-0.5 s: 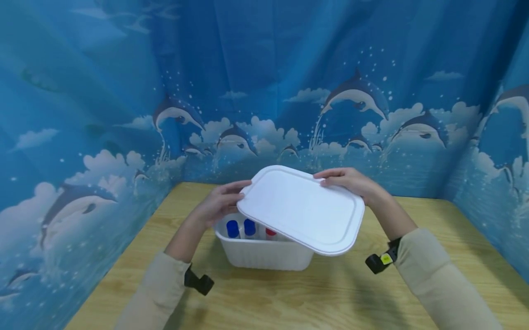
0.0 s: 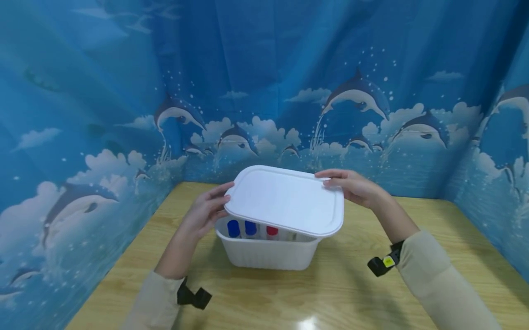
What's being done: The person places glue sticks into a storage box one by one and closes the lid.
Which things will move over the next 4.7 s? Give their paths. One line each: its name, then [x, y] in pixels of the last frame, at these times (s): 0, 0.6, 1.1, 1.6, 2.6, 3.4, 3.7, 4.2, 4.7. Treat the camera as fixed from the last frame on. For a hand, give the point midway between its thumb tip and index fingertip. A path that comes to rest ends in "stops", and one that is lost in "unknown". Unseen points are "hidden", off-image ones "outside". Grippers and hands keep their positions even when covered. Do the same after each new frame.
white plastic box lid: [283, 201] [272, 202] [270, 206] [268, 209] [270, 213] stops
left hand: [230, 189] [219, 197] [220, 204] [219, 208] [222, 212] [221, 214] stops
right hand: [319, 180] [322, 190] [318, 196] [315, 199] [315, 202] stops

